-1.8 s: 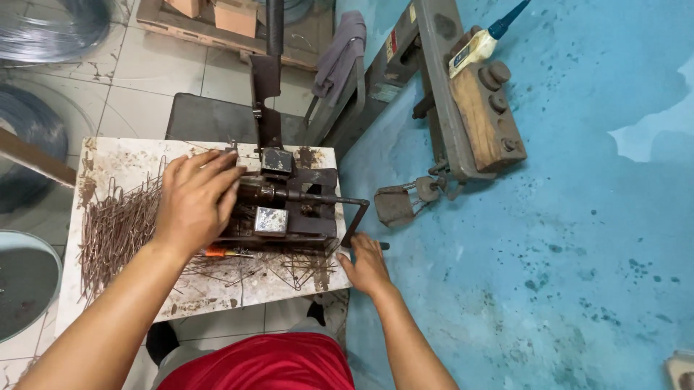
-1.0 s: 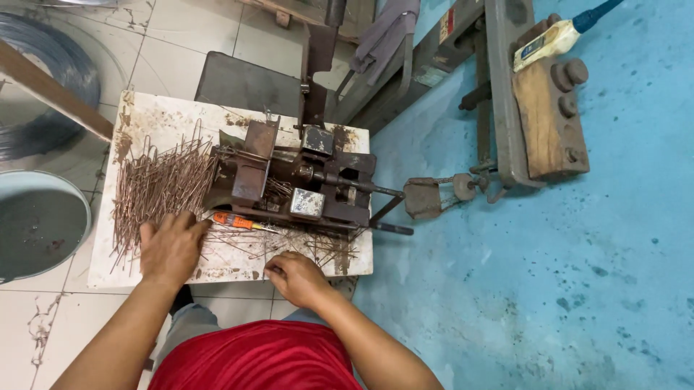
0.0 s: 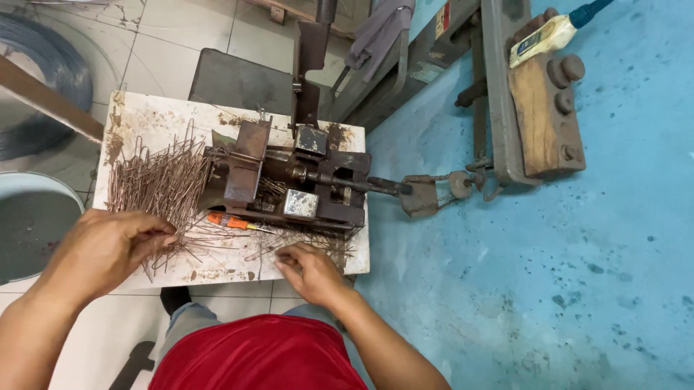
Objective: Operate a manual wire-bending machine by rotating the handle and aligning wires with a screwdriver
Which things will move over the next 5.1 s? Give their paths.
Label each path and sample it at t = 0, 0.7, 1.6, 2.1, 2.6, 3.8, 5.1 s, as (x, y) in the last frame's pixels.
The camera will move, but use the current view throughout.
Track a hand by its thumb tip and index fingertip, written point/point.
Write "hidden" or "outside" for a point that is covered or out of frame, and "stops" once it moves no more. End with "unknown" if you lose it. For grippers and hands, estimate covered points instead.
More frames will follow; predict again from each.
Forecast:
dark metal crank handle: (382, 185) (382, 185) (382, 185) (382, 185) (389, 197) (377, 201) (420, 205)
hinged clamp lever with black handle: (317, 30) (317, 30) (317, 30) (317, 30) (317, 30) (317, 30) (308, 202)
thin bent copper-colored wire: (186, 232) (304, 191) (273, 170) (260, 162) (258, 160) hidden hidden
left hand: (174, 246)/(175, 235) (262, 186)/(263, 180) (277, 202)/(275, 169) (247, 182)/(265, 163) (264, 194)/(266, 172) (284, 157)/(272, 107) (349, 279)/(322, 269)
right hand: (277, 265)/(277, 255) (350, 207)/(350, 203) (311, 180)/(311, 178) (300, 233)/(300, 224) (374, 211)/(377, 211) (348, 246)/(361, 210) (443, 212)/(448, 197)

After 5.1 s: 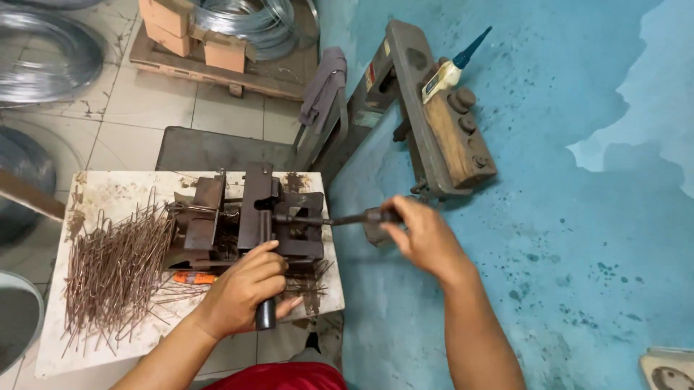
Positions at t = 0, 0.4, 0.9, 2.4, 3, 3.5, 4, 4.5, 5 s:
dark metal crank handle: (349, 220) (329, 208) (335, 195) (331, 181) (323, 235) (332, 193) (327, 250) (360, 266) (351, 266)
hinged clamp lever with black handle: (264, 241) (265, 244) (267, 244) (268, 244) (269, 244) (268, 243) (267, 237) (272, 214) (259, 106)
left hand: (300, 298)/(274, 294) (292, 288)/(273, 297) (289, 288)/(268, 299) (284, 286)/(270, 294) (289, 284)/(271, 296) (291, 290)/(280, 298) (287, 290)/(278, 296) (311, 187)/(287, 205) (273, 94)/(255, 73)
right hand: (380, 227)/(381, 213) (334, 200)/(331, 190) (374, 199)/(375, 184) (366, 175)/(367, 163) (363, 286)/(361, 276) (340, 172)/(345, 162) (313, 283)/(330, 290) (339, 287)/(357, 302) (330, 278)/(337, 280)

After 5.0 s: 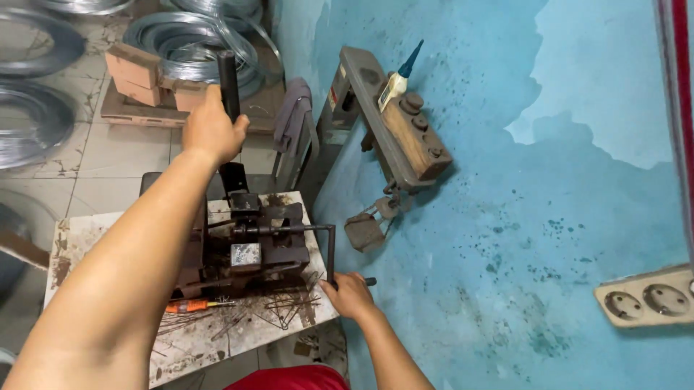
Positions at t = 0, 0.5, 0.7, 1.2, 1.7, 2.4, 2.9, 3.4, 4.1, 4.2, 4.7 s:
dark metal crank handle: (331, 255) (329, 250) (326, 246) (283, 219) stops
thin bent copper-colored wire: hidden hidden hidden hidden hidden hidden (190, 322) (199, 312) (186, 299) (185, 297) (212, 270)
left hand: (242, 118)/(223, 102) (215, 148)/(206, 121) (188, 196)/(191, 176) (136, 303)/(136, 294) (148, 342)/(156, 338) (151, 337)/(160, 325) (167, 334)/(179, 325) (181, 325)/(180, 320) (152, 304)/(151, 300) (147, 300)/(147, 295) (178, 270)/(176, 262)
right hand: (319, 282)/(326, 285) (316, 283)/(327, 285) (316, 280)/(325, 280) (283, 305)/(282, 300) (266, 327)/(265, 323) (256, 328)/(254, 326) (203, 331)/(199, 319) (229, 307)/(228, 307) (231, 309)/(229, 301) (230, 308)/(229, 298) (258, 279)/(255, 277)

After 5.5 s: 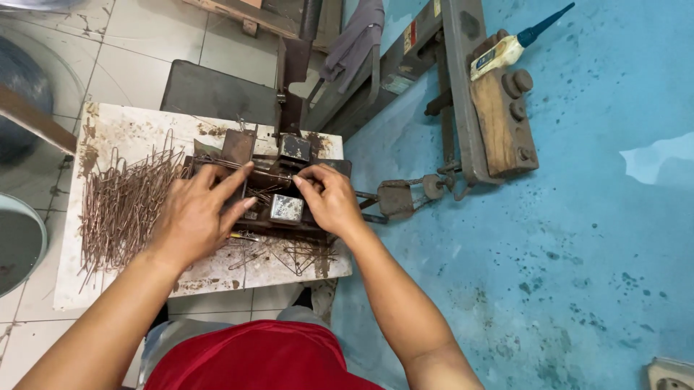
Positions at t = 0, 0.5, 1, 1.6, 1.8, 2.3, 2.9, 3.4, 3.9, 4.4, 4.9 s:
dark metal crank handle: (367, 204) (367, 204) (368, 203) (364, 192) (369, 162) (359, 194) (354, 204) (369, 221) (389, 149) (375, 222) (359, 178)
hinged clamp lever with black handle: (303, 46) (303, 46) (303, 46) (303, 46) (303, 46) (303, 46) (299, 46) (298, 150) (293, 209) stops
left hand: (249, 201)/(249, 172) (266, 190)/(258, 176) (244, 186)/(252, 177) (248, 199)/(260, 157) (246, 197)/(264, 151) (259, 193)/(272, 138) outside (368, 120)/(337, 135) (329, 255)/(317, 253) stops
right hand: (299, 179)/(298, 178) (287, 194)/(287, 194) (362, 212)/(369, 200) (352, 204)/(353, 192) (356, 200)/(364, 160) (342, 231)/(349, 206) (326, 237)/(341, 213) (359, 263)/(353, 258) (395, 129)/(406, 119) (369, 272)/(369, 261) (358, 178)/(360, 177)

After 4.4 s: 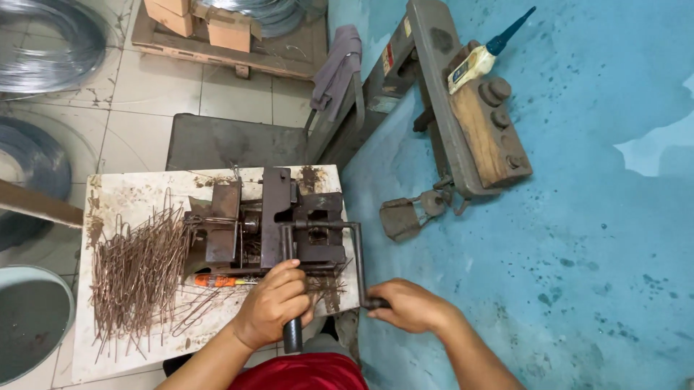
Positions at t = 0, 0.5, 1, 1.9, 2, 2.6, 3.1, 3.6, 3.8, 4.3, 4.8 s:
dark metal crank handle: (360, 265) (349, 215) (370, 202) (352, 196) (347, 214) (375, 253) (381, 248) (386, 281) (376, 270) (364, 247) (361, 239)
hinged clamp lever with black handle: (286, 255) (287, 254) (289, 256) (286, 259) (285, 256) (287, 254) (286, 257) (284, 152) (272, 112) (268, 98) (267, 104)
left hand: (317, 303)/(304, 309) (314, 305)/(304, 308) (313, 303)/(300, 309) (312, 304)/(299, 311) (313, 302)/(299, 310) (315, 301)/(305, 305) (317, 302)/(302, 308) (319, 120)/(294, 143) (297, 77)/(278, 68) (260, 120)/(257, 85) (163, 259)/(159, 254)
right hand: (369, 311)/(369, 299) (352, 211)/(354, 209) (397, 197)/(397, 181) (357, 176)/(359, 166) (346, 206)/(349, 209) (398, 280)/(398, 263) (402, 262)/(398, 239) (392, 319)/(390, 304) (377, 305)/(375, 293) (357, 278)/(364, 256) (282, 321)/(283, 318)

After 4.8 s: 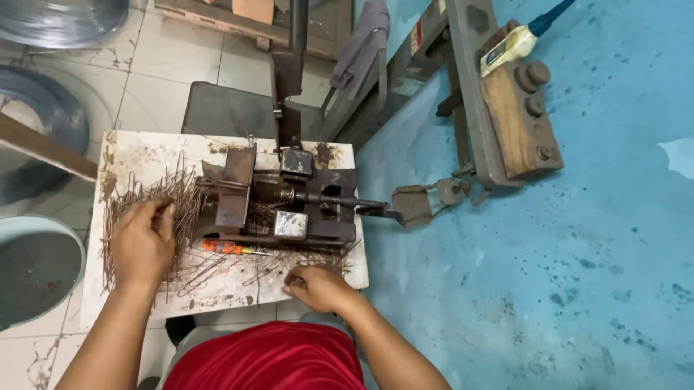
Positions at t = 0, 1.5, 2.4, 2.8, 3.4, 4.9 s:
thin bent copper-colored wire: hidden (248, 246) (273, 191) (266, 188) hidden hidden
left hand: (174, 212)/(170, 207) (255, 247)/(248, 246) (256, 220)/(243, 191) (262, 222)/(258, 188) (254, 211)/(257, 185) (253, 218)/(261, 175)
right hand: (287, 287)/(288, 284) (280, 276)/(277, 267) (319, 199)/(319, 195) (302, 196)/(302, 194) (274, 257)/(274, 249) (361, 227)/(365, 223)

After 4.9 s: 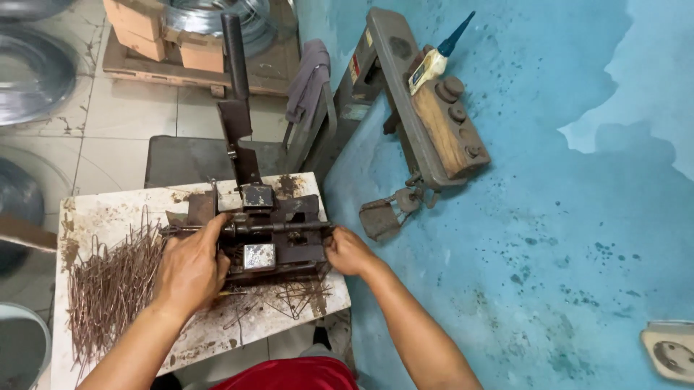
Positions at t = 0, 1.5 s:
dark metal crank handle: (327, 230) (343, 260)
hinged clamp lever with black handle: (237, 105) (258, 250)
left hand: (219, 263)/(221, 221) (295, 288)/(277, 297)
right hand: (328, 251)/(332, 247) (368, 294)/(360, 287)

